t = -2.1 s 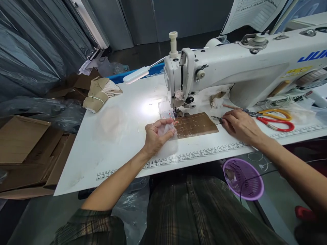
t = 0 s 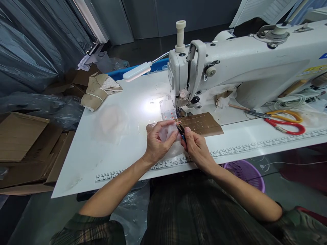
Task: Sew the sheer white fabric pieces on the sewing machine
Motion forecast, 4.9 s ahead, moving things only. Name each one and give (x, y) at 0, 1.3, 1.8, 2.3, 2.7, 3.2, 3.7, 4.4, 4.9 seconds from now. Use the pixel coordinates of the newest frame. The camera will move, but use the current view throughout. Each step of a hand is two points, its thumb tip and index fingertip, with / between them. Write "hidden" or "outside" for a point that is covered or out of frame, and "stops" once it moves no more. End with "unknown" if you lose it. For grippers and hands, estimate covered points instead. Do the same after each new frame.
blue thread snips: (182, 133) (212, 125) stops
sheer white fabric piece: (170, 137) (154, 129) (149, 113) (150, 111) (152, 113) (150, 107) (156, 125) (169, 129) (152, 124)
left hand: (178, 133)/(174, 123) (156, 112)/(152, 110) (150, 99)/(147, 95) (153, 102)/(147, 95) (150, 100)/(147, 95) (143, 101)/(139, 93) (146, 113)/(141, 104) (156, 115)/(153, 107) (146, 112)/(143, 116)

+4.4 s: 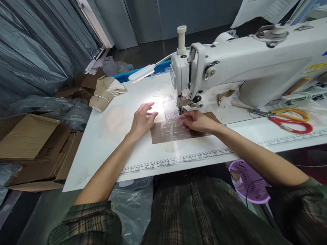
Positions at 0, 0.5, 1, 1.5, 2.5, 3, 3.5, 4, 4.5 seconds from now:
sheer white fabric piece: (172, 128) (155, 123) (144, 107) (146, 103) (148, 102) (149, 103) (150, 111) (171, 124) (174, 125)
left hand: (159, 115)/(157, 106) (150, 111)/(147, 115) (137, 95)/(132, 94) (138, 90)/(134, 89) (149, 99)/(143, 92) (151, 100)/(145, 93) (145, 104)/(144, 103) (161, 116)/(164, 107) (165, 113)/(172, 110)
right hand: (180, 123)/(178, 123) (159, 116)/(162, 118) (149, 95)/(151, 96) (152, 88)/(155, 93) (149, 88)/(153, 95) (147, 91)/(152, 93) (153, 109)/(152, 108) (184, 120)/(185, 123) (185, 125)/(185, 122)

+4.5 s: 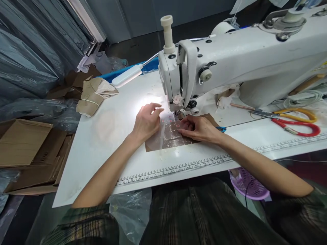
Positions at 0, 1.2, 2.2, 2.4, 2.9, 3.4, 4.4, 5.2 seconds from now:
sheer white fabric piece: (169, 131) (174, 133) (177, 133) (177, 132) (176, 135) (170, 132) (173, 127) (174, 127)
left hand: (159, 118)/(166, 114) (174, 136)/(175, 135) (173, 137)/(175, 138) (173, 139)/(174, 139) (174, 138)/(174, 140) (162, 124)/(164, 123) (174, 125)/(175, 118) (172, 126)/(176, 118)
right hand: (180, 131)/(181, 127) (182, 131)/(174, 129) (183, 132)/(175, 130) (187, 129)/(176, 127) (185, 137)/(176, 137) (185, 137)/(176, 136) (185, 131)/(178, 128) (184, 131)/(178, 128)

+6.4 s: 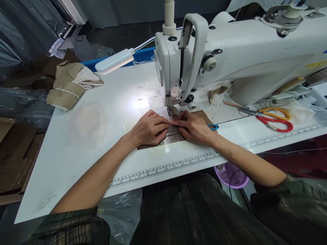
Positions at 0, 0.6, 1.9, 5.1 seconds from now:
sheer white fabric piece: (171, 129) (171, 127) (167, 120) hidden
left hand: (167, 131)/(169, 131) (166, 133)/(169, 131) (168, 127)/(168, 118) (77, 124)/(77, 116)

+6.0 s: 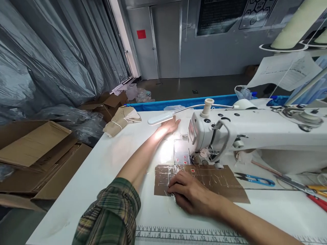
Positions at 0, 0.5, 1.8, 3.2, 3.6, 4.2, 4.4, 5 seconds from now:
sheer white fabric piece: hidden hidden (177, 180) (182, 173) (185, 177) (184, 181) (182, 176) (180, 173)
left hand: (181, 122)/(178, 122) (132, 135)/(133, 127) (172, 179)/(174, 175) (176, 148)/(176, 147) (180, 145)/(181, 143) (184, 173)/(178, 175) (182, 169)/(174, 160) (177, 166)/(173, 155)
right hand: (176, 198)/(168, 197) (177, 198)/(169, 201) (188, 170)/(184, 170) (196, 174)/(197, 171) (195, 171)/(197, 169) (195, 172)/(197, 171) (195, 170)/(197, 171) (194, 173)/(195, 167)

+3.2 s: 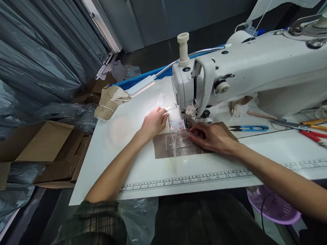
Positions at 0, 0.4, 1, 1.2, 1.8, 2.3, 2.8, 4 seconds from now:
sheer white fabric piece: (177, 137) (180, 140) (179, 143) (176, 139) (174, 138) (177, 139) (180, 140) (187, 152)
left hand: (167, 116)/(168, 115) (170, 112)/(172, 110) (178, 137)/(172, 140) (175, 134)/(167, 128) (169, 132)/(165, 123) (171, 131)/(172, 129) (182, 134)/(184, 135) (186, 144)/(188, 144)
right hand: (189, 135)/(191, 133) (188, 133)/(191, 131) (188, 134)/(191, 133) (188, 132)/(191, 133) (188, 135)/(189, 130) (188, 134)/(190, 129) (191, 131)/(192, 131) (190, 148)/(195, 155)

